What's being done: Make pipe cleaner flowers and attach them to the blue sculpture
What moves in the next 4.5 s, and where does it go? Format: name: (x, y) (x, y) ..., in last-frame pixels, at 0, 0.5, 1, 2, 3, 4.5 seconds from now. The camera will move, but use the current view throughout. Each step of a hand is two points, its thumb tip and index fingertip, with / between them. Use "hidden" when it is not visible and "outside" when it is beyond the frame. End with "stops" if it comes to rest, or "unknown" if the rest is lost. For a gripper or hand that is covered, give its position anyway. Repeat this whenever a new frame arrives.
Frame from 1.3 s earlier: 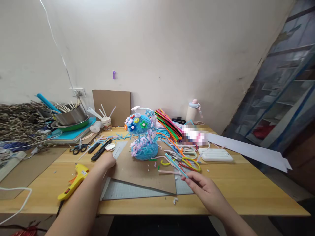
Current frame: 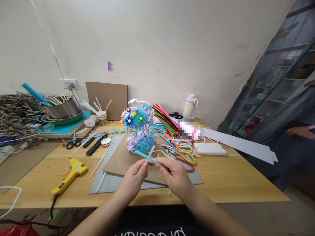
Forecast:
light blue pipe cleaner: (152, 160) (150, 164) (156, 178) (147, 164) (147, 175) (149, 166)
translucent glue stick: (147, 163) (150, 160) (161, 188) (149, 165) (150, 176) (141, 183)
left hand: (149, 162)/(152, 166) (147, 163)/(148, 170) (156, 182)/(149, 189) (146, 161)/(141, 170) (145, 173)/(138, 180) (148, 164)/(150, 173)
right hand: (158, 164)/(151, 163) (157, 169)/(150, 170) (157, 176)/(161, 181) (153, 170)/(152, 175) (152, 172)/(151, 175) (151, 166)/(152, 167)

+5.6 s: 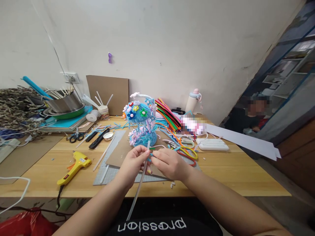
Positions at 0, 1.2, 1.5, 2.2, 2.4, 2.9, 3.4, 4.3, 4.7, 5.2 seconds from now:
light blue pipe cleaner: (152, 153) (165, 158) (163, 164) (165, 163) (152, 157) (153, 152) (157, 152) (169, 141) (153, 142) (151, 143)
translucent glue stick: (140, 182) (143, 173) (141, 175) (140, 172) (141, 175) (142, 171) (147, 163) (109, 157) (104, 153) (104, 153)
left hand: (152, 151)/(149, 155) (152, 155)/(152, 156) (150, 152)/(150, 153) (148, 151)/(147, 151) (149, 151)/(148, 152) (152, 155)/(152, 154) (152, 159)/(151, 163) (112, 147)/(112, 150) (144, 145)/(145, 139) (149, 141)/(150, 136)
right hand: (154, 164)/(150, 162) (152, 155)/(156, 153) (152, 159)/(151, 155) (161, 163)/(162, 170) (157, 166)/(150, 165) (153, 157)/(153, 160) (152, 155)/(153, 153) (168, 143)/(163, 142) (153, 144)/(151, 150) (155, 145)/(154, 143)

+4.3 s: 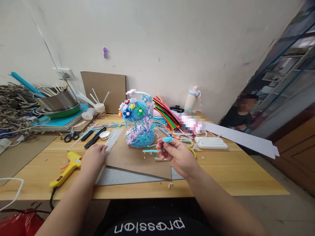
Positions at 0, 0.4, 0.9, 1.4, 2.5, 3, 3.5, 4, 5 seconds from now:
light blue pipe cleaner: (166, 140) (149, 141) (148, 142) (148, 142) (151, 145) (151, 146) (149, 143) stops
translucent glue stick: (104, 157) (99, 153) stops
left hand: (107, 146)/(108, 150) (140, 145)/(142, 138) (146, 141)/(147, 135) (146, 141)/(147, 142) (150, 146)/(149, 144) (151, 147)/(151, 145) (150, 144)/(148, 141) (148, 143)/(146, 141) (144, 141)/(144, 140)
right hand: (165, 143)/(160, 142) (149, 144)/(147, 151) (152, 144)/(151, 143) (154, 143)/(149, 142) (156, 145)/(157, 151) (157, 146)/(160, 151) (153, 140)/(154, 146) (154, 139)/(155, 144) (152, 143)/(151, 146)

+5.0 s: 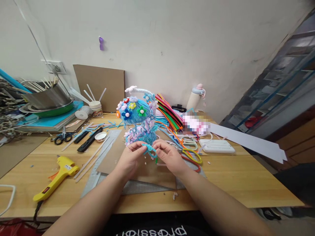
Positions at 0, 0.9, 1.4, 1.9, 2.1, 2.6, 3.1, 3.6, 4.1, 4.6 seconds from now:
left hand: (146, 147)/(146, 146) (147, 147)/(146, 146) (150, 151)/(146, 150) (151, 154)/(147, 153) (150, 154)/(148, 151) (148, 153)/(147, 150) (149, 153)/(148, 151) (150, 155)/(151, 152) (154, 153)/(152, 151) (152, 151)/(152, 151)

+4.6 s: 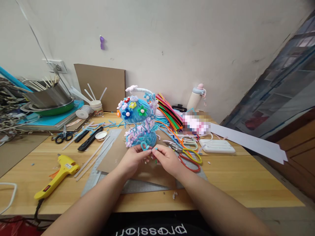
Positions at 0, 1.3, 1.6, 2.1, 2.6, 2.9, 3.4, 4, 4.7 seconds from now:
light blue pipe cleaner: (147, 147) (157, 149) (155, 155) (159, 157) (156, 149) (154, 151) (155, 152) (155, 156) hidden
left hand: (152, 151)/(152, 150) (153, 154)/(151, 156) (153, 155)/(152, 156) (154, 153)/(152, 156) (152, 151)/(151, 153) (156, 157)/(156, 159) (156, 157)/(157, 160) (157, 160)/(154, 168) (155, 161)/(155, 162)
right hand: (152, 151)/(153, 159) (169, 138)/(172, 145) (159, 147)/(158, 141) (154, 149)/(155, 153) (157, 147)/(152, 151) (159, 142)/(156, 153) (159, 143)/(157, 149) (158, 144)/(159, 150) (147, 171)/(139, 155)

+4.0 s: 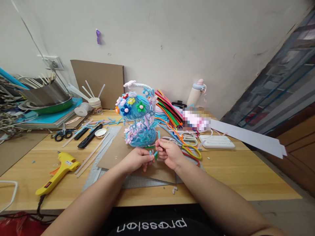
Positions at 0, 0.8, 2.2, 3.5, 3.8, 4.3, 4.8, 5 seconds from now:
light blue pipe cleaner: (155, 152) hidden (148, 146) (148, 148) (148, 152) (151, 156) (150, 153) (149, 153)
left hand: (157, 156)/(154, 164) (154, 156)/(154, 158) (151, 147)/(150, 147) (151, 151)/(147, 153) (150, 152)/(145, 154) (152, 156)/(149, 159) stops
right hand: (157, 140)/(158, 146) (146, 167)/(139, 151) (153, 148)/(150, 147) (154, 152)/(155, 155) (156, 154)/(155, 156) (149, 160)/(145, 151) (152, 155)/(150, 153) (152, 154)/(153, 156)

